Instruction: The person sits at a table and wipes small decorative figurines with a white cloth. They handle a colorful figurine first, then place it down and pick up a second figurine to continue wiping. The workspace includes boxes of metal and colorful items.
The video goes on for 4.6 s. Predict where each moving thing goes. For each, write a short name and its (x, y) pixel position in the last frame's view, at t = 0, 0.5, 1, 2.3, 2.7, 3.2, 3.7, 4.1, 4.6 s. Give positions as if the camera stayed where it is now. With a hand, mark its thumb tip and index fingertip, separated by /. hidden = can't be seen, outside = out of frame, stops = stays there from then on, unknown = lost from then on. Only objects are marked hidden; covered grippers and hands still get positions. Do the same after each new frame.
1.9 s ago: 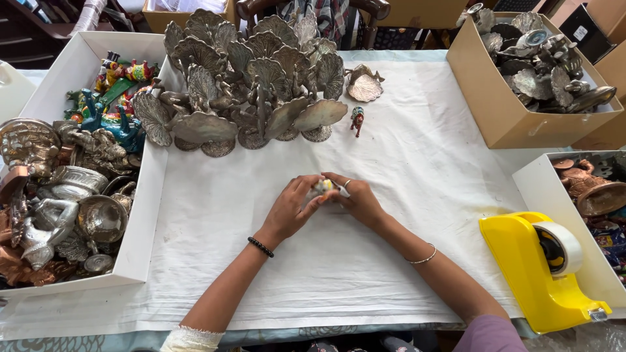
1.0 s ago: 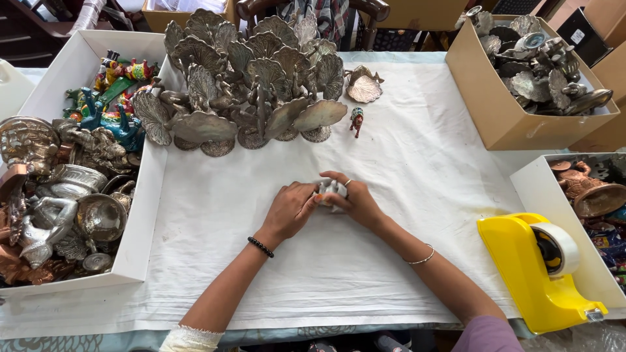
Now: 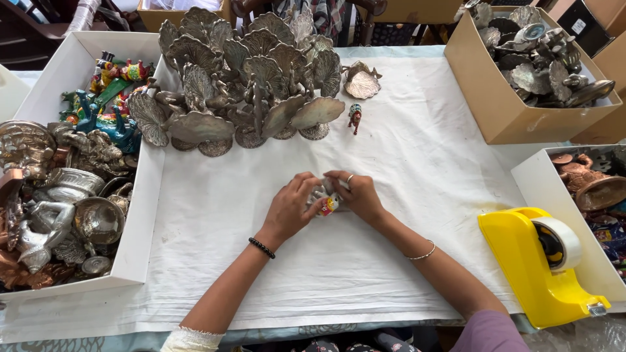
small white painted elephant figurine: (328, 204) (328, 206) (328, 208) (335, 209) (335, 211) (329, 199) (334, 204) (338, 208) (339, 212)
small white wiping cloth: (328, 187) (313, 186) (318, 183) (321, 185) (332, 200) (337, 184) (315, 191) (349, 177) (341, 180)
left hand: (326, 198)/(316, 184) (298, 180)/(297, 179) (321, 198)/(317, 188) (332, 216)/(340, 195) (332, 218)/(331, 190) (323, 195)/(313, 196) (305, 183)/(303, 179) (332, 218)/(329, 191) (329, 219)/(334, 198)
right hand: (333, 181)/(327, 173) (314, 205)/(312, 181) (329, 194)/(328, 186) (335, 193)/(332, 189) (335, 188)/(337, 192) (343, 172)/(338, 177) (314, 203)/(309, 175) (342, 168)/(336, 171) (337, 170)/(332, 172)

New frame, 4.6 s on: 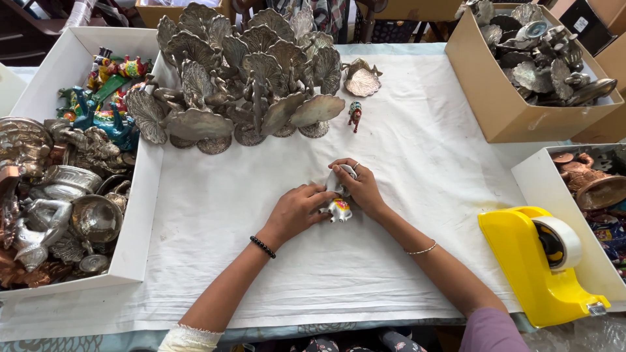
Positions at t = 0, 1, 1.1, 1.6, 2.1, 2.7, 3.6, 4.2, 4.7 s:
small white painted elephant figurine: (338, 209) (314, 209) (319, 200) (327, 201) (312, 200) (328, 190) (321, 194) (307, 198) hidden
small white wiping cloth: (340, 177) (308, 187) (321, 193) (332, 190) (318, 192) (341, 182) (324, 180) (311, 178) (315, 188)
left hand: (329, 216)/(333, 196) (315, 190)/(312, 185) (313, 187)/(310, 185) (322, 192)/(321, 179) (306, 181)/(308, 187) (328, 205)/(321, 176) (317, 188)/(317, 170) (306, 189)/(300, 181) (303, 186)/(301, 157)
right hand: (336, 167)/(332, 169) (313, 212)/(307, 172) (313, 217)/(307, 171) (323, 186)/(324, 187) (311, 215)/(303, 173) (331, 170)/(330, 175) (323, 184)/(321, 178) (311, 217)/(305, 188) (310, 217)/(306, 195)

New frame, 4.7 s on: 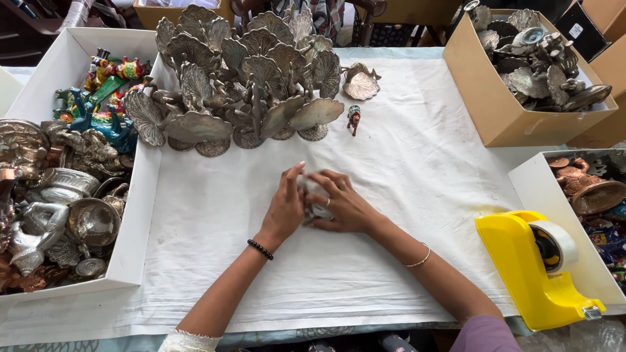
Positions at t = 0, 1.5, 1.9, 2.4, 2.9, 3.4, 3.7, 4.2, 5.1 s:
small white painted elephant figurine: hidden (332, 203) (326, 199) (319, 193) (327, 206) (306, 196) (322, 200) (332, 201) (308, 212)
small white wiping cloth: (315, 194) (334, 188) (314, 194) (335, 190) (344, 182) (318, 198) (336, 191) (341, 188) (320, 206)
left hand: (303, 191)/(301, 163) (327, 212)/(323, 202) (306, 191)/(301, 190) (321, 198)/(325, 182) (316, 197)/(313, 198) (300, 182)/(302, 194) (314, 191)/(309, 195) (317, 197)/(319, 185) (308, 191)/(307, 198)
right hand: (310, 223)/(306, 201) (334, 182)/(329, 182) (310, 215)/(300, 180) (327, 192)/(324, 179) (353, 166)/(336, 170) (311, 211)/(304, 184) (329, 180)/(324, 189) (334, 177)/(329, 194) (316, 224)/(306, 182)

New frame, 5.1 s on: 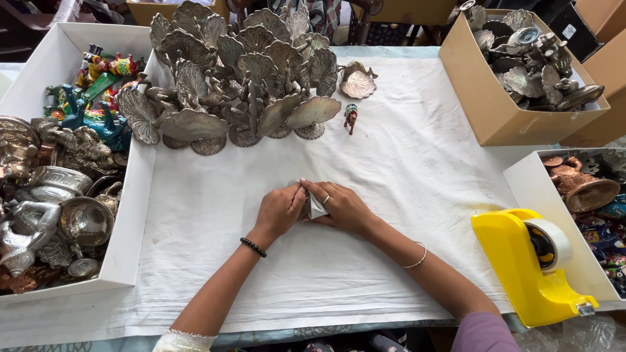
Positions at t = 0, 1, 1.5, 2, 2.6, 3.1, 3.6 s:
small white painted elephant figurine: (304, 211) (300, 205) (325, 192) (327, 197) (310, 194) (322, 196) (313, 183)
small white wiping cloth: (316, 204) (309, 198) (340, 179) (339, 174) (316, 190) (335, 182) (336, 182)
left hand: (304, 189)/(303, 197) (293, 183)/(294, 204) (315, 195)/(310, 186) (323, 208)/(307, 206) (305, 185)/(301, 209) (313, 193)/(308, 196) (297, 178)/(297, 198)
right hand: (312, 223)/(302, 180) (310, 219)/(297, 184) (328, 180)/(323, 175) (332, 169)/(321, 183) (314, 209)/(310, 167) (326, 181)/(318, 185) (326, 183)/(322, 159)

